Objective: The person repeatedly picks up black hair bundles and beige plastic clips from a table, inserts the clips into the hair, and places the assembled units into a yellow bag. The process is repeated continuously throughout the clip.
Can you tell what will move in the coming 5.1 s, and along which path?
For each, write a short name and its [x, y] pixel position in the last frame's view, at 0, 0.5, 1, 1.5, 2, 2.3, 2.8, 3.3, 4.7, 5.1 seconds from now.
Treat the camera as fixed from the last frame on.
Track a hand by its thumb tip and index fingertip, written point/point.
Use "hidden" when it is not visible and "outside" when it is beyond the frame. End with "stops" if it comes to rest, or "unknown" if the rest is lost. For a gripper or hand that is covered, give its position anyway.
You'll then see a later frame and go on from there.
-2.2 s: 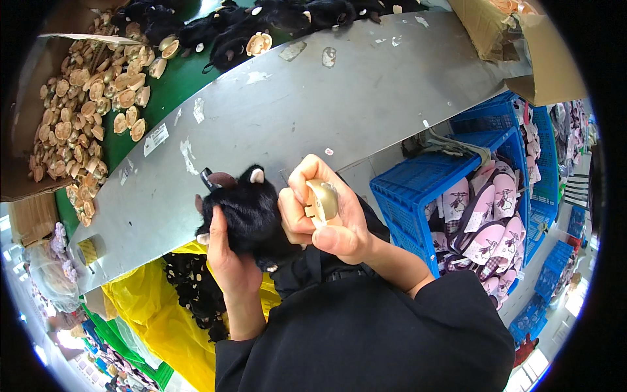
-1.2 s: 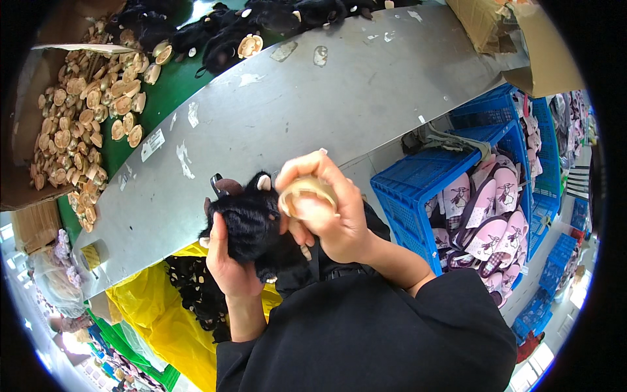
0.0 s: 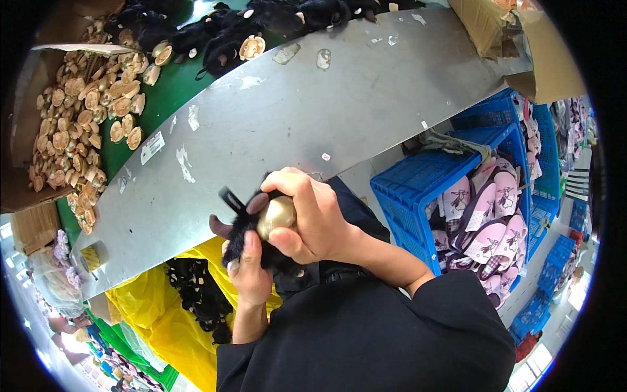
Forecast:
black horned plush toy: [253, 235] [242, 223] [241, 218] [238, 216] [240, 219] [240, 218] [248, 225] [247, 229] [261, 223] [253, 214]
gold domed plastic clip: [277, 218] [297, 195] [313, 192] [315, 218] [305, 207] [297, 216] [307, 213] [285, 213] [282, 196] [290, 208]
left hand: [245, 236]/[251, 205] [213, 219]/[216, 185] [204, 220]/[214, 189] [246, 221]/[228, 188] [250, 220]/[232, 190] [258, 225]/[255, 190] [251, 231]/[244, 198] [260, 224]/[240, 198] [269, 240]/[262, 198] [257, 227]/[254, 208]
right hand: [260, 242]/[268, 185] [312, 180]/[275, 184] [316, 172]/[291, 167] [304, 227]/[279, 212] [282, 220]/[280, 186] [273, 224]/[270, 200] [283, 219]/[278, 205] [260, 214]/[272, 188] [283, 197]/[268, 187] [275, 240]/[281, 185]

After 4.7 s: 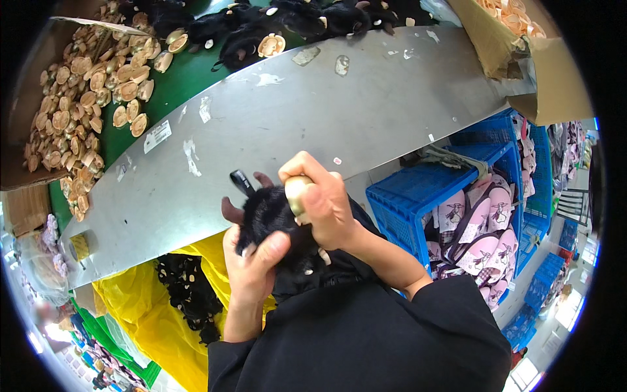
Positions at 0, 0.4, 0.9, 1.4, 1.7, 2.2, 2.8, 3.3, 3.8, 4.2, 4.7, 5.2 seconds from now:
black horned plush toy: [272, 221] [267, 212] [267, 215] [264, 208] [261, 210] [273, 239] [293, 247] [275, 235] [277, 211] [275, 217] [274, 225] [244, 186]
gold domed plastic clip: [299, 195] [307, 208] [305, 209] [291, 190] [288, 213] [297, 253] hidden hidden hidden hidden hidden hidden
left hand: [282, 240]/[274, 197] [271, 225]/[267, 206] [279, 223]/[272, 204] [281, 213]/[263, 214] [279, 218]/[252, 215] [280, 256]/[265, 237] [305, 264]/[269, 258] [289, 254]/[243, 205] [278, 229]/[257, 191] [294, 226]/[277, 206] [287, 235]/[277, 210] [250, 203]/[237, 180]
right hand: [304, 196]/[282, 185] [293, 240]/[297, 185] [282, 237]/[301, 184] [270, 193]/[282, 163] [291, 224]/[287, 158] [318, 268]/[274, 231] [301, 249]/[316, 247] [290, 267]/[291, 239] [298, 227]/[295, 197] [277, 244]/[274, 185] [284, 216]/[267, 172] [311, 52]/[314, 38]

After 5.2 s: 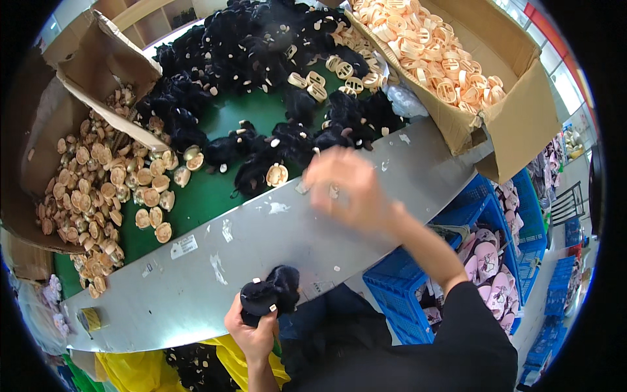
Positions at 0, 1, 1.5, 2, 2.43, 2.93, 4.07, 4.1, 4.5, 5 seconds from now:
black horned plush toy: [268, 294] [281, 334] [276, 372] [267, 360] [256, 319] [251, 310] [256, 322] [247, 326] outside hidden
beige slotted plastic clip: [317, 92] [275, 329] [285, 374] [278, 367] [260, 324] [266, 313] [260, 324] [251, 329] hidden hidden
left hand: [274, 306]/[262, 289] [278, 337]/[282, 323] [286, 366]/[278, 355] [278, 343]/[261, 343] [246, 313]/[238, 314] [254, 324]/[254, 322] [245, 325]/[241, 332] [238, 329]/[234, 335] [175, 391]/[165, 386] [120, 318]/[107, 314]
right hand: [313, 192]/[315, 179] [298, 315]/[256, 320] [297, 359]/[271, 366] [251, 349]/[275, 349] [251, 312]/[262, 304] [253, 315]/[279, 311] [264, 311]/[252, 288] [259, 317]/[247, 293] outside outside

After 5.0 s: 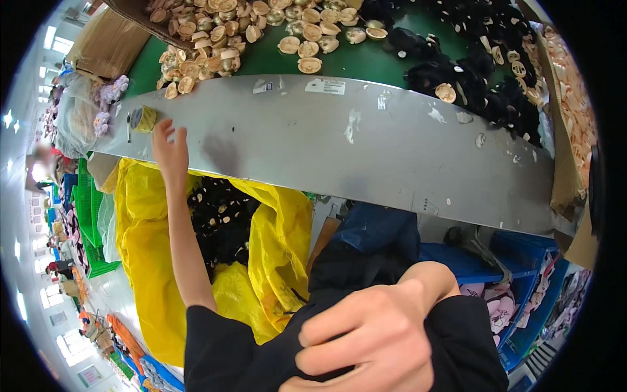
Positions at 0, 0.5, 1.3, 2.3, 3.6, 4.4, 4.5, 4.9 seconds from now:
black horned plush toy: [413, 46] [413, 46] [413, 46] [413, 46] [400, 38] [358, 67] [360, 68] [411, 153]
gold domed plastic clip: hidden hidden hidden [386, 168] [458, 206] [430, 202] [429, 203] [448, 199]
left hand: [181, 132]/[169, 124] [203, 80]/[188, 77] [267, 67]/[247, 60] [382, 148]/[373, 162] [388, 31]/[390, 23] [351, 92]/[342, 78] [354, 88]/[343, 75] [417, 136]/[404, 122]
right hand: outside [445, 192]/[438, 189] [434, 178]/[430, 175] [430, 179]/[411, 160] [461, 195]/[454, 191] [435, 190]/[425, 187] [434, 190]/[424, 187] [437, 188]/[438, 173]

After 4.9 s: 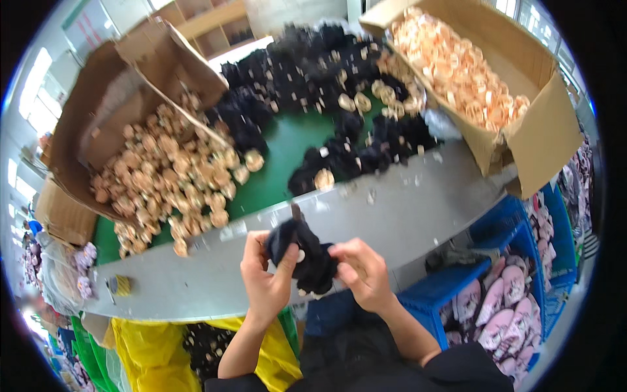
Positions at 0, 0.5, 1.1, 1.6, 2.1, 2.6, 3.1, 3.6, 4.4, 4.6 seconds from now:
black horned plush toy: [302, 255] [298, 288] [297, 291] [323, 280] [327, 295] [307, 292] [311, 296] [304, 303] stops
gold domed plastic clip: [355, 269] [330, 283] [337, 283] [341, 294] [340, 290] [340, 286] [345, 288] stops
left hand: [295, 243]/[283, 238] [301, 291]/[289, 270] [297, 286]/[291, 285] [289, 305]/[289, 286] [334, 315]/[328, 291] [304, 295]/[293, 290] [288, 301]/[294, 283] [284, 295]/[280, 271] [263, 297]/[279, 280] [274, 298]/[279, 274]
right hand: [339, 267]/[336, 254] [311, 282]/[311, 282] [315, 289]/[318, 273] [334, 264]/[332, 286] [316, 295]/[326, 299] [319, 294]/[321, 280] [323, 287]/[319, 287] [320, 293]/[324, 300] [325, 282]/[328, 293] [325, 279]/[330, 291]

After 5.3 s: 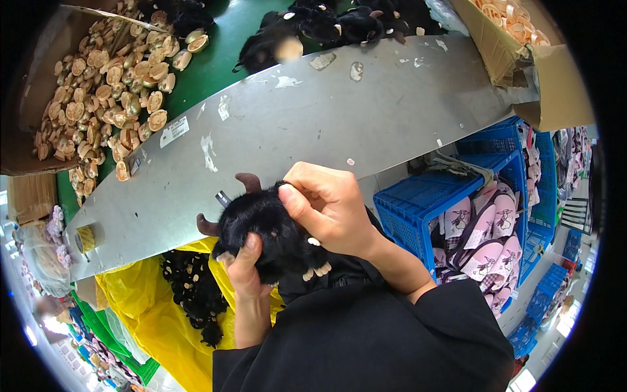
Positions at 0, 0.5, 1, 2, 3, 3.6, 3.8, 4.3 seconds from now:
black horned plush toy: [268, 233] [272, 234] [258, 225] [254, 219] [259, 197] [241, 200] [232, 202] [251, 218]
gold domed plastic clip: [315, 203] [312, 201] [316, 203] [290, 204] [291, 192] [251, 196] [239, 207] [264, 201]
left hand: [252, 237]/[241, 188] [276, 246]/[270, 203] [251, 219]/[256, 205] [267, 216]/[259, 196] [273, 204]/[252, 182] [252, 204]/[230, 188] [244, 205]/[221, 187] [256, 221]/[258, 207]
right hand: [283, 193]/[288, 200] [286, 191]/[289, 186] [298, 206]/[296, 178] [267, 206]/[276, 183] [275, 192]/[278, 172] [245, 214]/[242, 175] [236, 227]/[229, 183] [249, 217]/[260, 187]

